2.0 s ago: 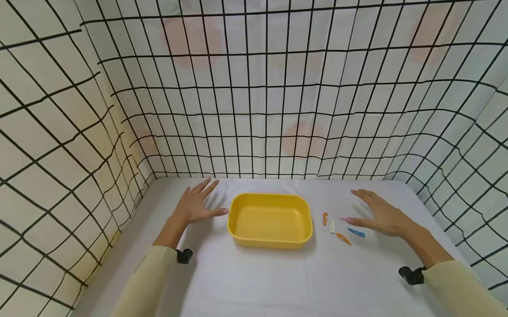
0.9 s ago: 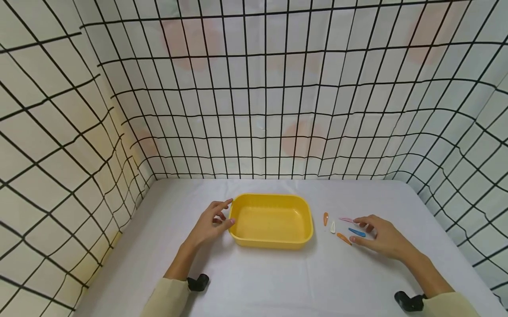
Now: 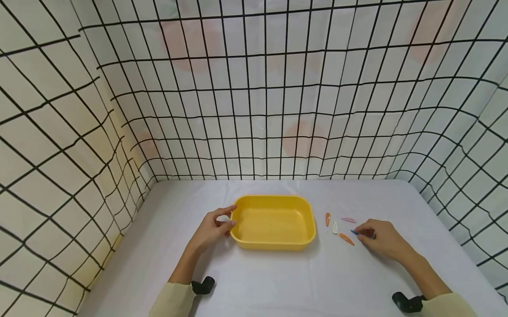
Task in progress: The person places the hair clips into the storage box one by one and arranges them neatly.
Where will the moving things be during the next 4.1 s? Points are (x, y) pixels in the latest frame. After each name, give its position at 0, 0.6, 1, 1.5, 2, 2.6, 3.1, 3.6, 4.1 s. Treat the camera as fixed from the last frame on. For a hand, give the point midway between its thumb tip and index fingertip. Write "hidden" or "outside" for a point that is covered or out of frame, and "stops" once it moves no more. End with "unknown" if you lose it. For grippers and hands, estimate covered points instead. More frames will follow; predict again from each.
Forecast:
blue hair clip: (356, 232) (354, 228) (349, 224) (330, 213) (311, 209) (282, 210) (262, 216) (249, 221) (243, 225)
right hand: (359, 235) (360, 229) (353, 224) (334, 215) (315, 209) (285, 210) (266, 216) (253, 220) (248, 224)

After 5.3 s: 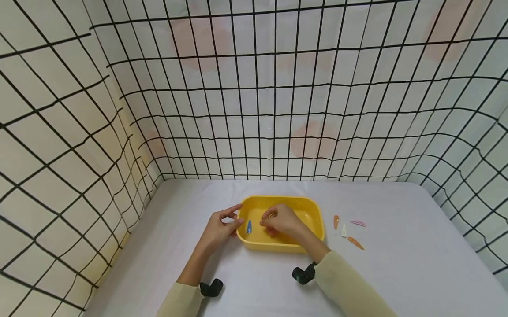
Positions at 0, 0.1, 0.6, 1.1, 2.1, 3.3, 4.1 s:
right hand: (265, 221) (267, 221) (281, 215) (303, 210) (347, 223) (345, 230) (350, 229)

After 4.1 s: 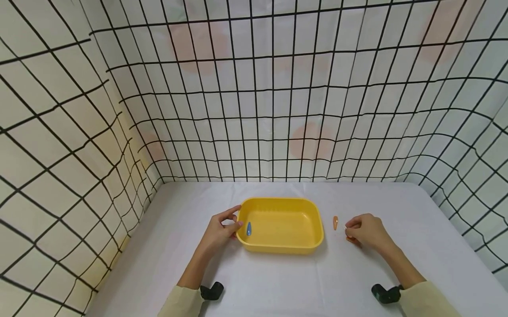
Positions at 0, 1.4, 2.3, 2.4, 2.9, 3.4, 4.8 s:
white hair clip: (346, 232) (338, 219) (313, 211) (308, 211) (294, 212) (280, 215) (256, 226)
right hand: (349, 230) (341, 216) (316, 209) (312, 210) (298, 211) (283, 213) (260, 226)

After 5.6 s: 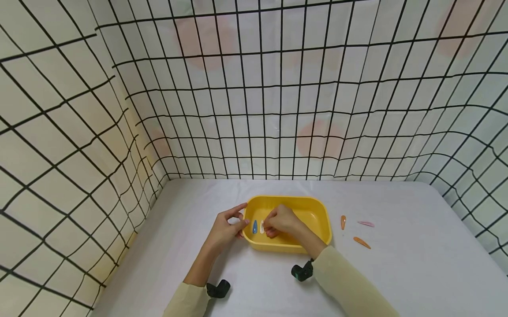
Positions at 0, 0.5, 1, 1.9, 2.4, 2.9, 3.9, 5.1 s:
right hand: (267, 225) (275, 219) (289, 213) (331, 209) (354, 213) (367, 219) (369, 226) (374, 224)

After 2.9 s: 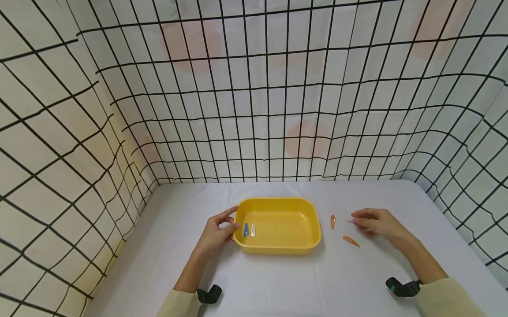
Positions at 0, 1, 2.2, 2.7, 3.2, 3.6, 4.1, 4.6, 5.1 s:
pink hair clip: (353, 222) (354, 224) (359, 223) (357, 223) (352, 222) (342, 217) (329, 213) (311, 213) (297, 214)
right hand: (355, 217) (358, 224) (362, 222) (358, 220) (353, 218) (342, 215) (330, 210) (314, 209) (300, 211)

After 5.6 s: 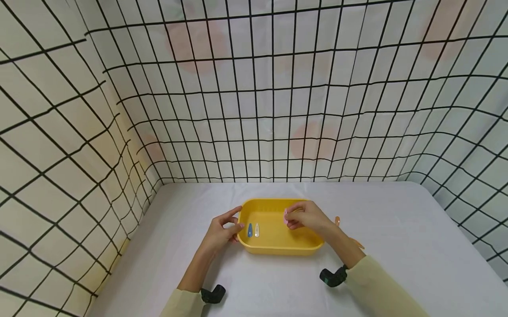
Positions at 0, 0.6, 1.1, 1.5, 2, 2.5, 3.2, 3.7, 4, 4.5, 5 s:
pink hair clip: (287, 217) (273, 226) (265, 229) stops
right hand: (288, 214) (277, 223) (269, 228) (268, 230) (269, 228) (278, 222) (305, 218) (332, 219) (345, 225) (359, 238) (361, 237)

